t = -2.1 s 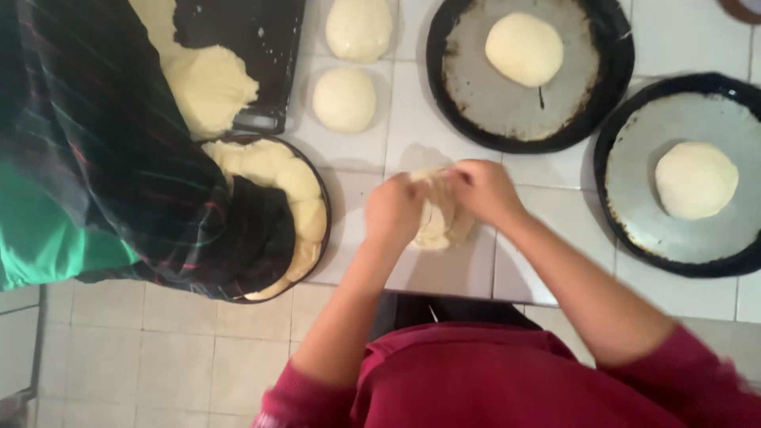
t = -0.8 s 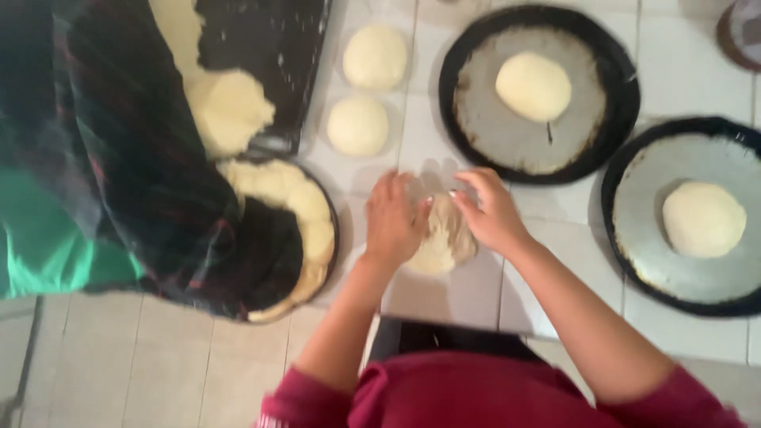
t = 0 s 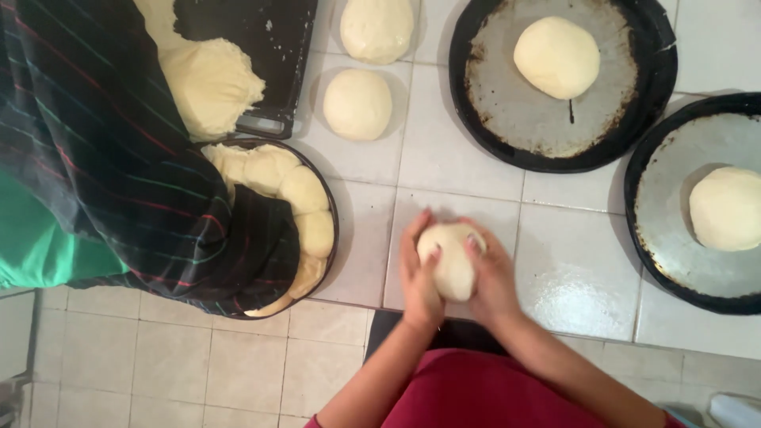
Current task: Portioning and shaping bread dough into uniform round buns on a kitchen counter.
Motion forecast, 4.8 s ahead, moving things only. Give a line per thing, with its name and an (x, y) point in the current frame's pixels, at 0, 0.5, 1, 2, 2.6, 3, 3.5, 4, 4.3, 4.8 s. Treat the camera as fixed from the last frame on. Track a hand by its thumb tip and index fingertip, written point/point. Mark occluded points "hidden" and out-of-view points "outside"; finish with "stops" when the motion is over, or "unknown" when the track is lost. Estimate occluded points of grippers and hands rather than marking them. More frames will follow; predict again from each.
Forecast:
smaller piece of bread dough: (452, 259) (455, 255) (454, 239) (454, 253) (472, 263) (466, 242) (458, 266) (436, 253) (432, 278) (455, 279)
left hand: (445, 253)/(426, 217) (427, 242)/(423, 225) (420, 243)/(392, 222) (453, 264)/(441, 227) (454, 286)/(449, 257) (466, 250)/(469, 240) (473, 277)/(469, 254) (468, 293)/(432, 288) (422, 294)/(407, 294) (466, 318)/(453, 269)
right hand: (467, 244)/(463, 224) (477, 248)/(479, 243) (415, 205)/(427, 188) (460, 242)/(455, 231) (490, 278)/(474, 234) (477, 175)/(454, 185) (436, 235)/(438, 242) (430, 232)/(443, 197) (435, 242)/(438, 212) (465, 300)/(456, 266)

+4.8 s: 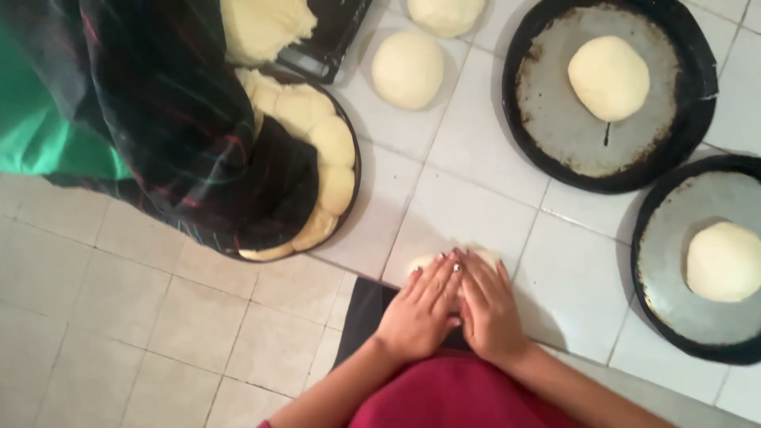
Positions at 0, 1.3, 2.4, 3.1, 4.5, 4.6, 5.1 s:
smaller piece of bread dough: (455, 269) (466, 260) hidden hidden (464, 219) (458, 249) (469, 230)
left hand: (458, 309)/(455, 258) (438, 279)/(445, 246) (435, 216)/(432, 188) (442, 278)/(449, 255) (456, 217)/(450, 185) (448, 252)/(445, 217) (442, 245)/(432, 213)
right hand: (462, 291)/(459, 256) (488, 278)/(486, 238) (451, 236)/(444, 185) (444, 264)/(444, 267) (510, 211)/(489, 183) (487, 256)/(474, 220) (552, 261)/(543, 213)

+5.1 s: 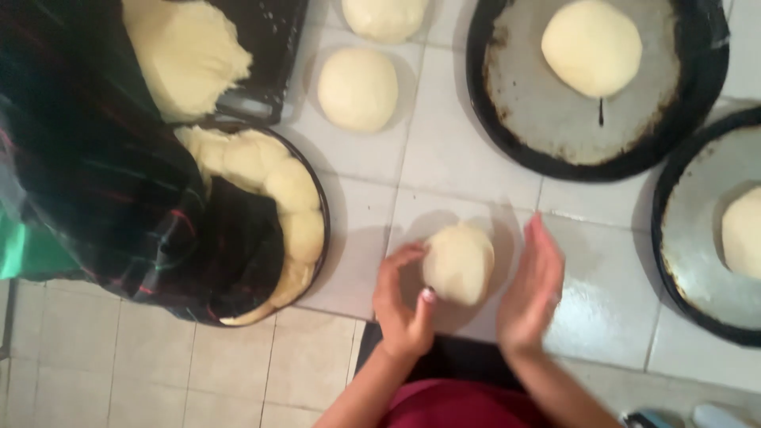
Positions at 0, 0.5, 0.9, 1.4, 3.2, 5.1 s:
smaller piece of bread dough: (458, 264) (441, 237) (445, 229) (464, 236) outside outside
dark plaid cloth: (105, 155) (105, 155) (105, 155) (105, 155) (105, 155) (88, 79)
left hand: (429, 285)/(416, 249) (395, 231)/(406, 216) (397, 241)/(413, 221) (446, 241)/(444, 214) outside outside
right hand: (552, 295)/(541, 231) (554, 250)/(529, 173) (554, 204)/(499, 151) (545, 217)/(494, 173) unknown

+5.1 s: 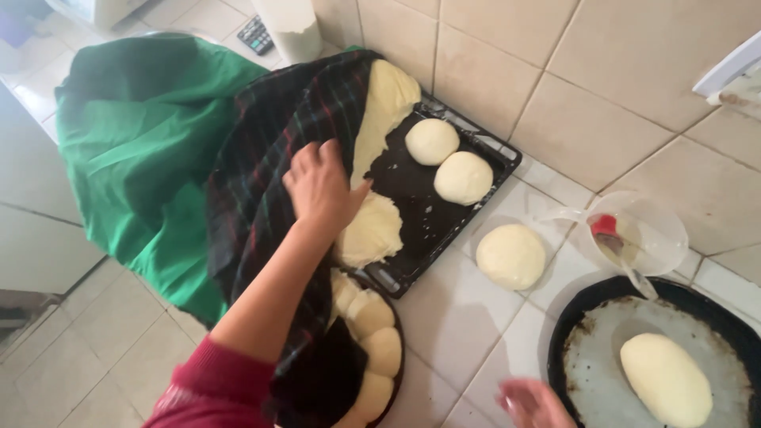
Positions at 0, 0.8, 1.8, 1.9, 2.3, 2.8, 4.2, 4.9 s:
larger piece of bread dough: (369, 231) (360, 231) (339, 168) (340, 162) (484, 282) outside outside outside
left hand: (371, 182)/(335, 144) (270, 182)/(256, 171) (301, 214)/(282, 179) (338, 232)/(303, 181) (422, 264)/(407, 205) outside outside outside

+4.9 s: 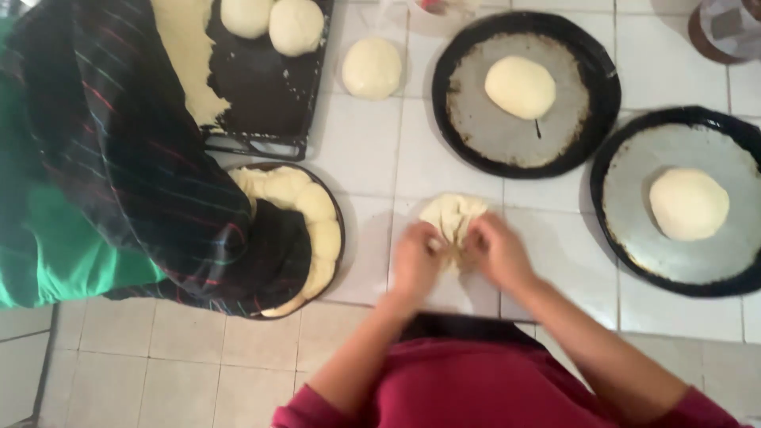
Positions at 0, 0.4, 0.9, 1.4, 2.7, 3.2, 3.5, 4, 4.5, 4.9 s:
larger piece of bread dough: (453, 227) (455, 224) (435, 224) (449, 233) (439, 202) (443, 206) (441, 206) (443, 212) stops
pastry brush with red head: (439, 7) (439, 7) (439, 7) (439, 7) (439, 7) (439, 7) (439, 7) outside outside outside
left hand: (444, 242)/(434, 229) (438, 219)/(428, 211) (440, 243)/(428, 240) (436, 234)/(433, 225) (447, 229)/(450, 227) (432, 232)/(421, 193) (435, 194)/(426, 184) (422, 65)/(425, 66) outside outside
right hand: (472, 235)/(473, 228) (487, 203)/(485, 196) (441, 223)/(443, 225) (445, 231)/(443, 222) (451, 224)/(454, 230) (457, 224)/(464, 183) (462, 143)/(461, 125) outside outside outside

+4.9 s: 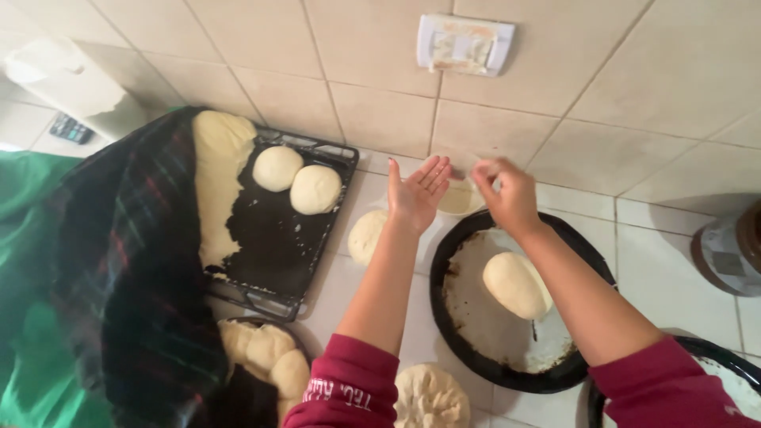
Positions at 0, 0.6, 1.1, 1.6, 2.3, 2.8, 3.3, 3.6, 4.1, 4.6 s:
larger piece of bread dough: (429, 398) (429, 398) (429, 398) (430, 394) (429, 403) (425, 386) (436, 424) outside outside outside
pastry brush with red head: (476, 180) (448, 223) (448, 223) (448, 223) (448, 223) (448, 223) (448, 223) (448, 223) hidden hidden
left hand: (392, 162)/(438, 159) (493, 323)/(470, 263) outside/(464, 427) outside/(392, 408) (415, 381)/(402, 359) outside/(408, 421) outside outside outside outside
right hand: (481, 170)/(484, 169) (510, 279)/(452, 250) outside/(426, 386) outside/(453, 417) (434, 404)/(430, 378) outside/(418, 427) outside outside (379, 371)/(387, 371) outside

